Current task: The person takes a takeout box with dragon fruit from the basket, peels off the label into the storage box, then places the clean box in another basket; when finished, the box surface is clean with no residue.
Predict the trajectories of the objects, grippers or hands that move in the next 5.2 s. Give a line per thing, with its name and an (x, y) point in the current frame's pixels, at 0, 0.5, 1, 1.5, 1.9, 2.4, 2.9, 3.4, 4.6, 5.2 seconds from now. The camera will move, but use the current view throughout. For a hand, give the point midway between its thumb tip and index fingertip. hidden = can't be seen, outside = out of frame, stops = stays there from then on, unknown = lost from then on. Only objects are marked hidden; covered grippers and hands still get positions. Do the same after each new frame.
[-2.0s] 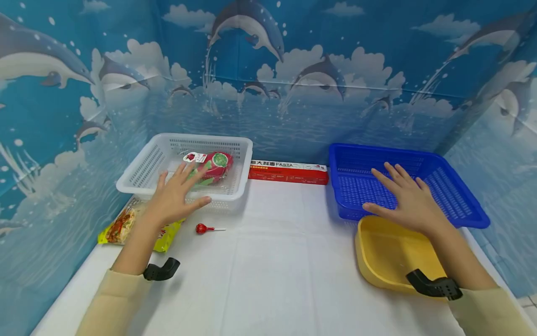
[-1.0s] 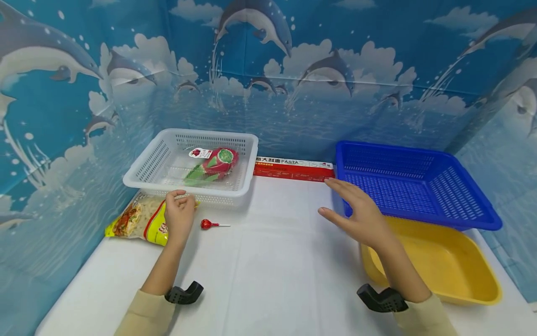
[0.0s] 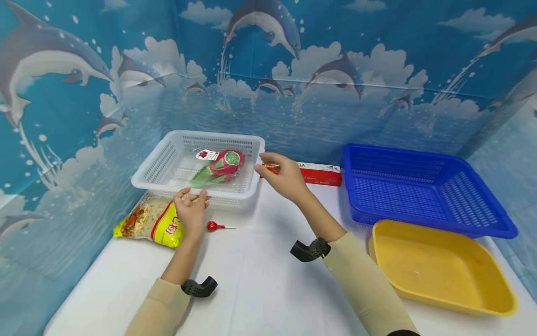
clear plastic takeout box with dragon fruit: (215, 166) (215, 166) (215, 166) (215, 166) (215, 166) (207, 167) (207, 163) (209, 156) (233, 151) (261, 155)
white label with dragon fruit picture: (208, 155) (208, 155) (208, 155) (208, 155) (208, 155) (201, 155) (202, 151) (203, 143) (232, 136) (259, 140)
right hand: (266, 161) (249, 151) (236, 160) (244, 163) (240, 168) (238, 159) (237, 159) (243, 150) (282, 142) (312, 147)

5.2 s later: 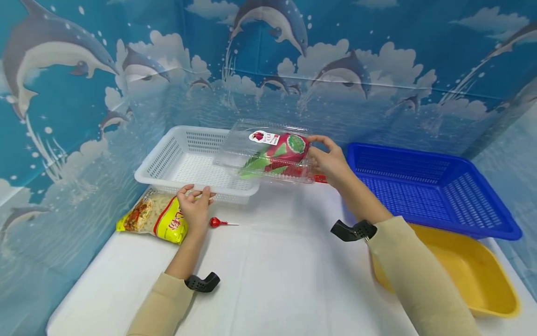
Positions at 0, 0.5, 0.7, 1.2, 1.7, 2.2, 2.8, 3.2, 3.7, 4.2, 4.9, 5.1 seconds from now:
clear plastic takeout box with dragon fruit: (266, 152) (291, 158) (301, 162) (304, 180) (304, 202) (304, 221) (300, 233) stops
white label with dragon fruit picture: (264, 137) (289, 143) (298, 148) (301, 167) (301, 188) (299, 207) (295, 220) stops
left hand: (209, 185) (209, 186) (209, 186) (209, 186) (208, 185) (209, 186) (209, 186) (209, 186) (210, 186) (228, 191) (264, 220) (264, 223)
right hand: (317, 146) (343, 154) (353, 159) (357, 176) (358, 197) (358, 217) (352, 230) (351, 231) (350, 230) (351, 231) (320, 220) (319, 220)

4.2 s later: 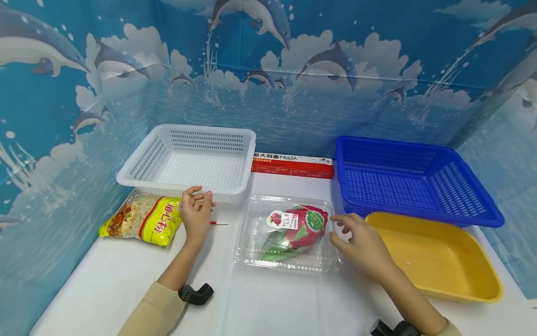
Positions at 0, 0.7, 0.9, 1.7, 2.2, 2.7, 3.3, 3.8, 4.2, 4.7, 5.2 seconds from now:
white label with dragon fruit picture: (283, 219) (283, 219) (282, 220) (281, 221) (281, 221) (281, 220) (288, 218) (299, 220) (312, 222) (337, 226) (365, 235)
left hand: (214, 191) (252, 219) (252, 221) (253, 222) (253, 222) stops
right hand: (339, 227) (308, 217) (307, 217) (304, 219) (302, 215) (301, 211) (309, 210) (321, 213) (335, 214) (361, 220) (388, 229)

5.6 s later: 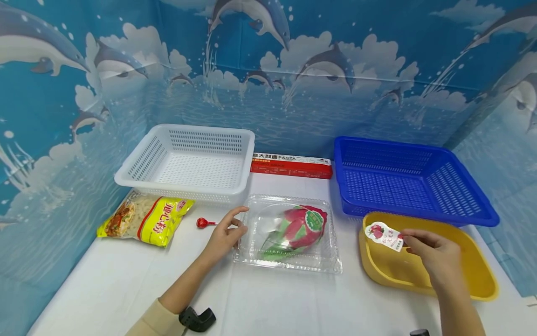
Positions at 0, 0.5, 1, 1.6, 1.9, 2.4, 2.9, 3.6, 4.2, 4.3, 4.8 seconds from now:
clear plastic takeout box with dragon fruit: (288, 233) (288, 233) (289, 234) (289, 235) (287, 237) (283, 237) (282, 239) (295, 216) (322, 180) (328, 176) (364, 163)
white label with dragon fruit picture: (384, 236) (397, 246) (392, 253) (385, 255) stops
left hand: (256, 218) (258, 219) (259, 223) (257, 226) (255, 226) (252, 225) (250, 225) (256, 201) (279, 163) (286, 159) (320, 139)
right hand: (408, 232) (423, 243) (416, 250) (419, 241) (426, 231) (436, 215) (440, 211) stops

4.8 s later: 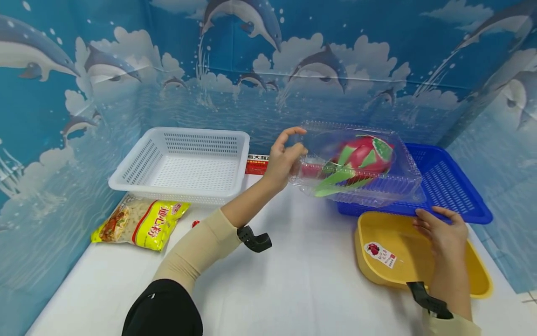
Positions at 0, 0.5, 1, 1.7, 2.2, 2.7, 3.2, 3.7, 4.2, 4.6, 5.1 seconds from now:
clear plastic takeout box with dragon fruit: (357, 163) (384, 157) (400, 161) (390, 175) (386, 180) (389, 181) stops
left hand: (313, 140) (340, 133) (364, 140) (369, 150) (372, 155) (377, 159) (373, 159) (370, 165) (379, 171) (366, 187) (330, 199)

